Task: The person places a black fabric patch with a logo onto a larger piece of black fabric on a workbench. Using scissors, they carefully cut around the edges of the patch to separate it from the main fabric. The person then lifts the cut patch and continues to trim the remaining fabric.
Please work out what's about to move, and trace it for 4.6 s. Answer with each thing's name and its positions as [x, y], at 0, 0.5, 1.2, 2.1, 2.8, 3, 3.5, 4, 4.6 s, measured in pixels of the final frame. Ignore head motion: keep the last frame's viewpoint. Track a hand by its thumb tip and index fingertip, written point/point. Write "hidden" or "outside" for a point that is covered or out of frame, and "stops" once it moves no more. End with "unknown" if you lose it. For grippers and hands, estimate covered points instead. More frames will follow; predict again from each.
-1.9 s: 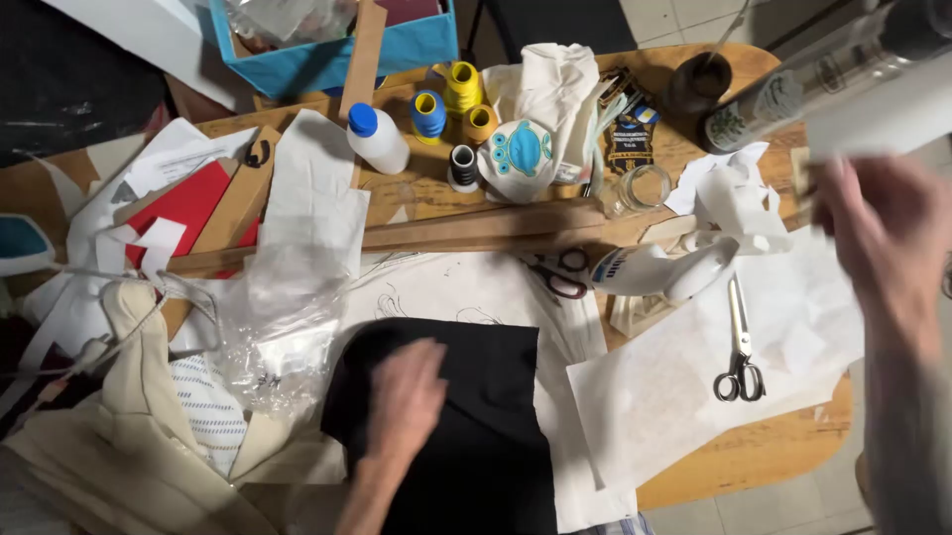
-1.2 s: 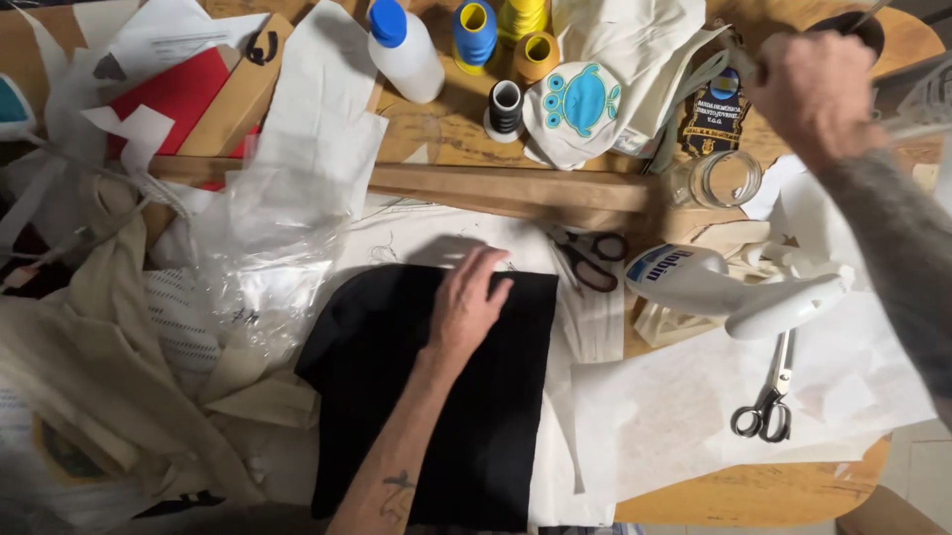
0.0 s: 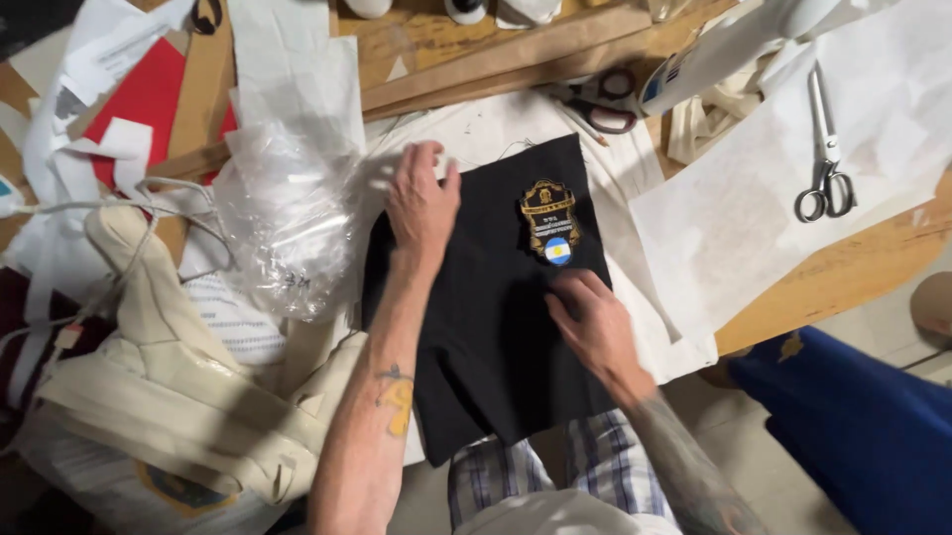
embroidered black and gold flag patch: [547, 221] [577, 222] [538, 189] [538, 189] [538, 189] [538, 189] [538, 189] [565, 192] [592, 314]
large black fabric piece: [483, 297] [514, 314] [510, 300] [485, 270] [482, 271] [471, 273] stops
large silver scissors with black handles: [826, 153] [826, 153] [826, 153] [826, 153] [826, 153] [826, 153] [826, 153] [833, 152] [948, 297]
left hand: [453, 165]/[441, 152] [559, 229]/[583, 202] [383, 245]/[381, 215] [363, 183]/[355, 160] [341, 269]/[336, 263] [276, 252]/[272, 240] [478, 246]/[469, 219] [550, 179]/[571, 170] [583, 324]/[568, 312]
right hand: [548, 297]/[552, 284] [825, 233]/[824, 226] [573, 195]/[563, 148] [543, 171]/[537, 131] [580, 333]/[582, 289] [580, 332]/[582, 290] [654, 323]/[662, 293] [825, 205]/[839, 185] [897, 367]/[902, 352]

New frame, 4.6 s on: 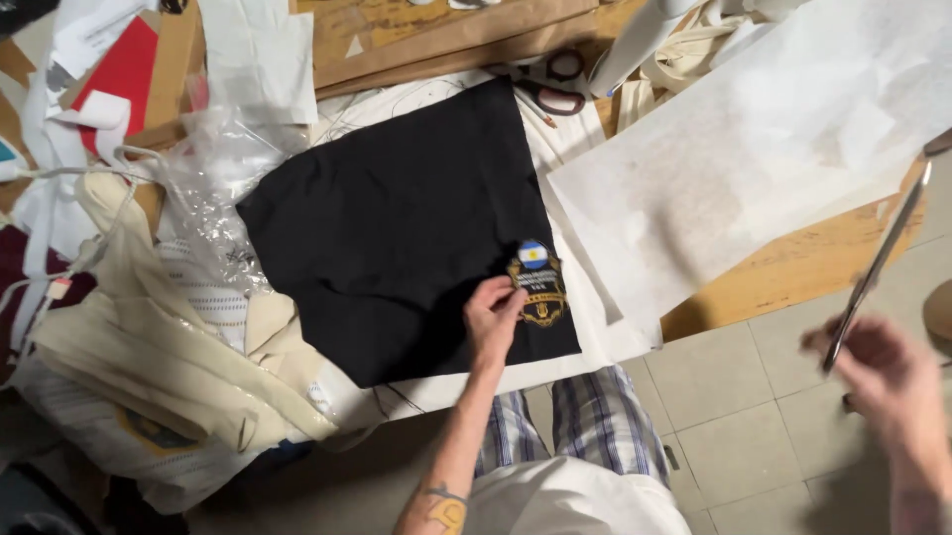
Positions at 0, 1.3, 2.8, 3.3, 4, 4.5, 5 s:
embroidered black and gold flag patch: [537, 285] [531, 304] stops
large silver scissors with black handles: [872, 275] [558, 452] [523, 409] [520, 402] stops
left hand: [524, 293]/[513, 282] [523, 326]/[507, 311] [508, 357]/[503, 371] [509, 359]/[504, 375] stops
right hand: [820, 346]/[829, 331] [559, 501]/[567, 501] [513, 455]/[528, 462] [506, 442]/[526, 452] stops

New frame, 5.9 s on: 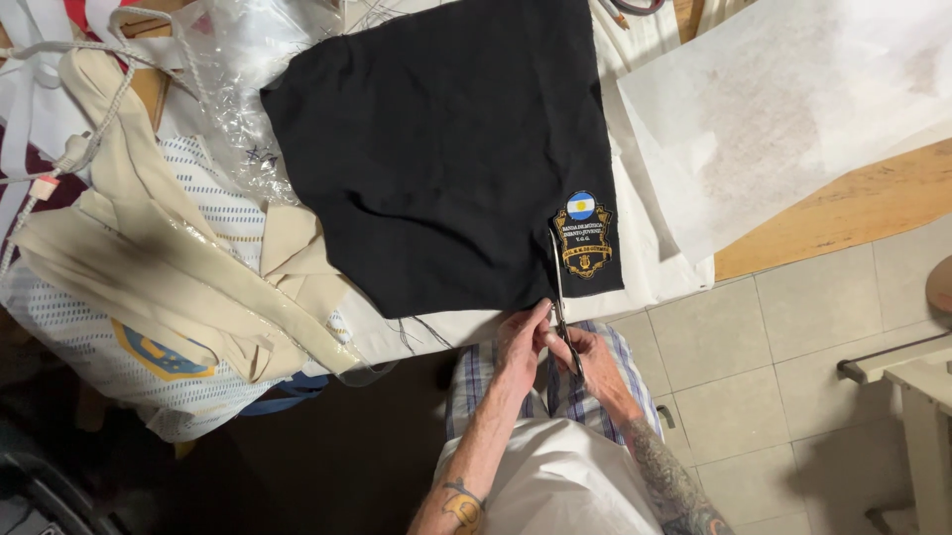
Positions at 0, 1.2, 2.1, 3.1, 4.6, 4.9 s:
large silver scissors with black handles: [561, 302] [561, 292] [561, 298] [556, 263] [556, 234] [556, 236]
right hand: [545, 337]/[561, 362] [546, 320]/[559, 350] [542, 334]/[561, 366] [532, 287]/[547, 326] [542, 263]/[557, 295] [539, 269]/[557, 301]

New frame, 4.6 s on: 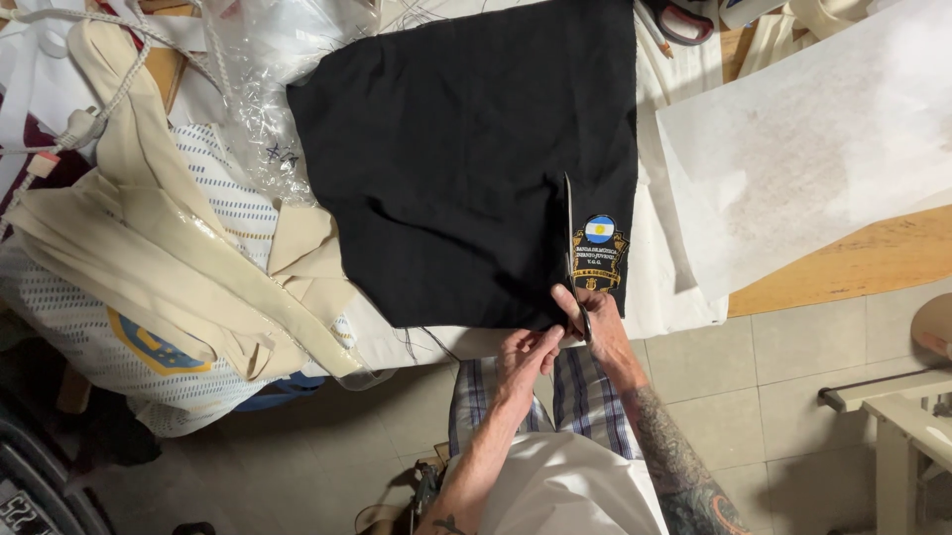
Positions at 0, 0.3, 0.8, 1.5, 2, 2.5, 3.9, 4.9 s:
large silver scissors with black handles: [571, 260] [571, 262] [572, 235] [569, 220] [569, 210] [566, 181] [555, 131] [548, 90]
right hand: [555, 289]/[567, 322] [551, 295]/[567, 329] [557, 262]/[566, 298] [553, 252]/[564, 285] [554, 241]/[566, 276] [552, 204]/[571, 248] [540, 159]/[563, 208] [535, 116]/[557, 169]

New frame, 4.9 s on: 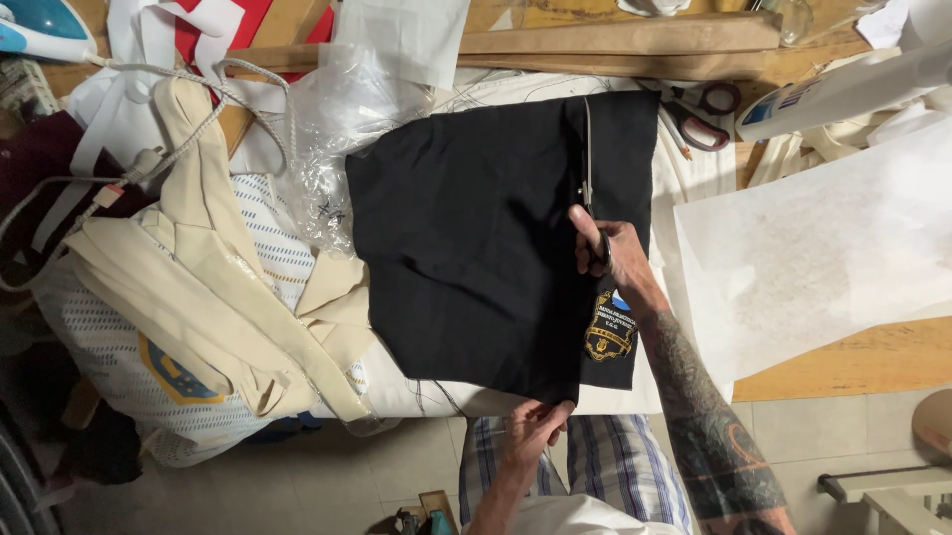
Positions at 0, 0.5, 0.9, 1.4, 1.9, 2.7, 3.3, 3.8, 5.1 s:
embroidered black and gold flag patch: [611, 324] [611, 324] [611, 324] [611, 324] [611, 324] [628, 337] [850, 487] outside [527, 289]
large black fabric piece: [494, 245] [493, 244] [492, 243] [488, 244] [471, 246] [432, 240] stops
large silver scissors with black handles: [586, 193] [584, 195] [581, 187] [585, 169] [583, 178] [686, 371] [674, 371] [655, 322] [655, 322]
narrow black fabric strip: hidden hidden hidden hidden [614, 180] [611, 219] [703, 291] [943, 477] [531, 203]
left hand: [569, 410]/[565, 425] [566, 410]/[564, 421] [570, 408]/[565, 425] [574, 411]/[569, 421] [571, 409]/[567, 421] [613, 344]/[568, 325] [718, 416]/[682, 368] [931, 530]/[866, 461] [505, 309]/[492, 300]
right hand: [570, 208]/[585, 256] [563, 211]/[591, 256] [565, 205]/[584, 250] [568, 184]/[589, 231] [562, 203]/[600, 239] [662, 422]/[668, 418] [683, 403]/[680, 378] outside [597, 295]/[602, 284]

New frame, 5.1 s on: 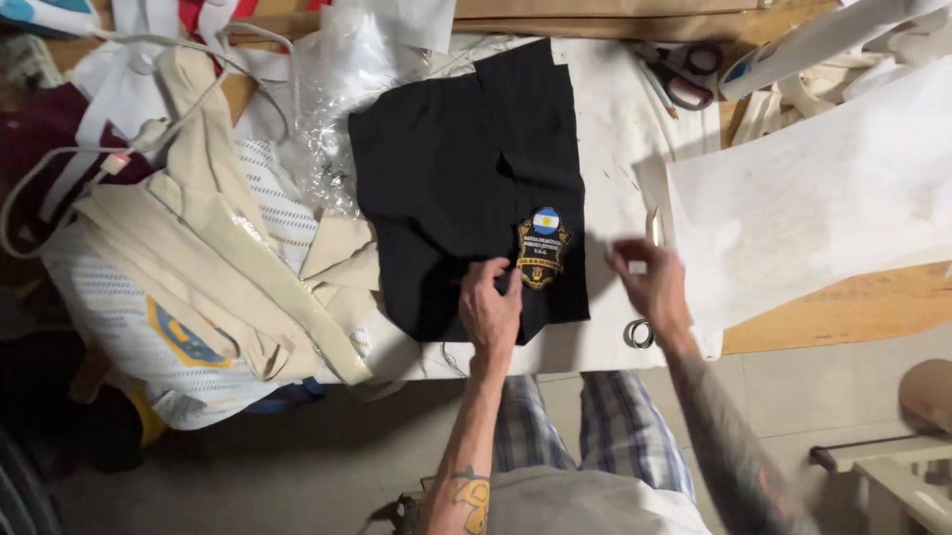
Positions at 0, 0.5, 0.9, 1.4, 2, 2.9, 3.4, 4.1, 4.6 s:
embroidered black and gold flag patch: [541, 247] [554, 271] [559, 272] [591, 286] [558, 297] [555, 293] [553, 294] [566, 293] [550, 294]
large silver scissors with black handles: [649, 290] [649, 290] [649, 290] [649, 290] [649, 290] [649, 290] [661, 289] [687, 309] [692, 272]
narrow black fabric strip: [538, 163] [538, 163] [538, 163] [538, 163] [548, 207] [548, 204] [545, 205] [553, 201] [544, 207]
left hand: [519, 272]/[507, 263] [552, 286]/[542, 289] [543, 301]/[529, 298] [541, 332]/[537, 327] [543, 331]/[528, 330] [551, 319]/[535, 322] [552, 317]/[518, 309] [555, 305]/[535, 296] [541, 305]/[523, 295]
right hand: [606, 256]/[610, 247] [646, 345]/[660, 339] [573, 303]/[588, 294] [604, 318]/[610, 318] [620, 328]/[628, 321] [578, 305]/[586, 302] [656, 344]/[668, 331] [723, 363]/[716, 358] [729, 309]/[761, 303]

